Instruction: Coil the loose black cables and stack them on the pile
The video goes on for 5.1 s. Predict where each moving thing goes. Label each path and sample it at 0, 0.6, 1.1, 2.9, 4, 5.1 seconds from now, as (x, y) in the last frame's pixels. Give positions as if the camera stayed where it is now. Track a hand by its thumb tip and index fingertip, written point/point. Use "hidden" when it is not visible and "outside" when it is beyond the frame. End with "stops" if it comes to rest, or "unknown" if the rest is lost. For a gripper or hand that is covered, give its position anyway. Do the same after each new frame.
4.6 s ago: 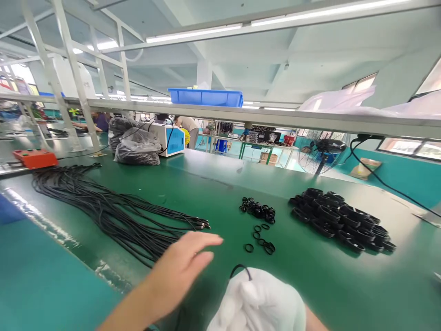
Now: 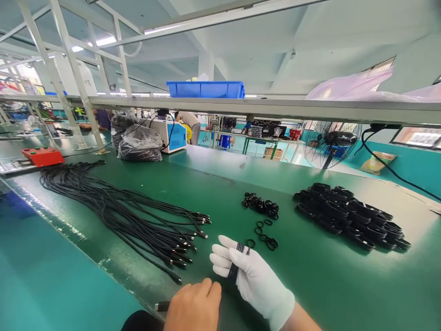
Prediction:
black cable: (235, 266) (226, 297) (232, 293) (229, 299) (232, 277) (228, 275)
left hand: (202, 299)/(212, 305) (215, 261)/(219, 265) (225, 272)/(220, 271) (221, 278)/(238, 283) (228, 260)/(224, 261) (215, 263)/(231, 264)
right hand: (233, 248)/(224, 239) (215, 283)/(203, 291) (228, 295)/(209, 299) unknown

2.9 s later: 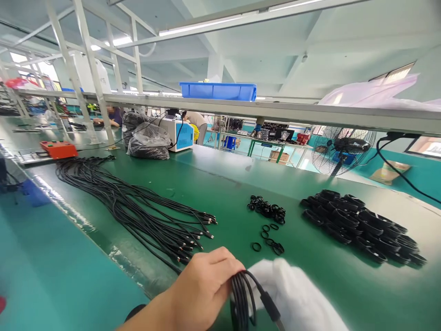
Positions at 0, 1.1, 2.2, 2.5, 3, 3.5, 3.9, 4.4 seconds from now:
black cable: (241, 298) (241, 277) (237, 274) (245, 272) (251, 268) (251, 272) (252, 268) (250, 273)
left hand: (233, 276)/(250, 283) (237, 260)/(233, 261) (224, 261)/(240, 264) (229, 257)/(243, 249) (244, 294)/(247, 301) (235, 258)/(234, 267) (241, 260)/(236, 272) (235, 259)/(241, 267)

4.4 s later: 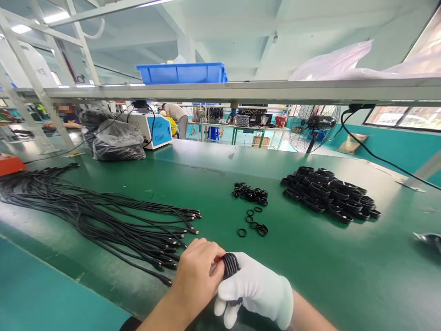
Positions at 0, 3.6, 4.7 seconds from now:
black cable: (231, 268) (233, 243) (244, 252)
left hand: (216, 257)/(222, 264) (226, 237)/(221, 251) (235, 253)/(229, 239)
right hand: (219, 296)/(215, 291) (236, 276)/(232, 260) (245, 274)/(228, 243)

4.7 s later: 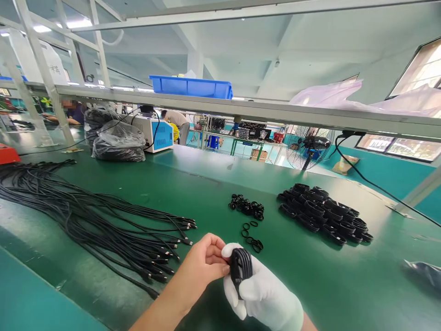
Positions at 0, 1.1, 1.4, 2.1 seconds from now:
black cable: (240, 268) (223, 263) (224, 268) (220, 267)
left hand: (231, 269)/(226, 253) (228, 266)/(218, 270) (219, 257)/(217, 264) (208, 250)/(220, 251)
right hand: (242, 293)/(225, 257) (214, 286)/(213, 261) (220, 281)/(214, 264) (220, 284)/(210, 260)

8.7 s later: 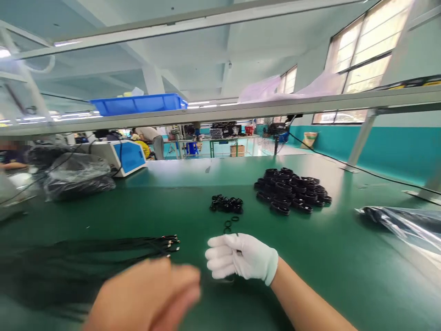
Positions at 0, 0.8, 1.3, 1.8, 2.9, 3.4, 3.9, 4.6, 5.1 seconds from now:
black cable: (233, 264) (242, 240) (213, 279) (219, 263) (205, 296) (216, 265) (208, 287) (204, 309) (207, 285)
right hand: (228, 234)/(214, 241) (242, 210)/(236, 214) (216, 293)/(185, 291) (214, 254)/(203, 251) (196, 301)/(183, 304) (213, 248)/(204, 243) (194, 281)/(189, 284) (196, 302)/(181, 327) (203, 299)/(190, 324)

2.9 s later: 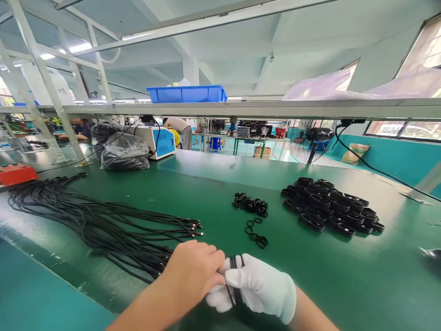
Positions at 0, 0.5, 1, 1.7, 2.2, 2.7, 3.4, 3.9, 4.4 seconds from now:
black cable: (235, 279) (245, 254) (236, 271) (233, 289) (241, 269) (242, 291) (241, 295) (231, 304) (225, 292)
left hand: (220, 275)/(216, 277) (212, 250)/(218, 256) (228, 277)/(222, 271) (222, 268)/(221, 273) (236, 263)/(231, 265) (230, 287)/(234, 289) (227, 289)/(245, 277) (223, 287)/(241, 290) (219, 272)/(234, 284)
right hand: (229, 279)/(214, 278) (251, 237)/(239, 231) (228, 261)/(219, 263) (226, 281)/(211, 296) (239, 279)/(224, 297) (233, 311)/(229, 309) (232, 317)/(216, 309) unknown

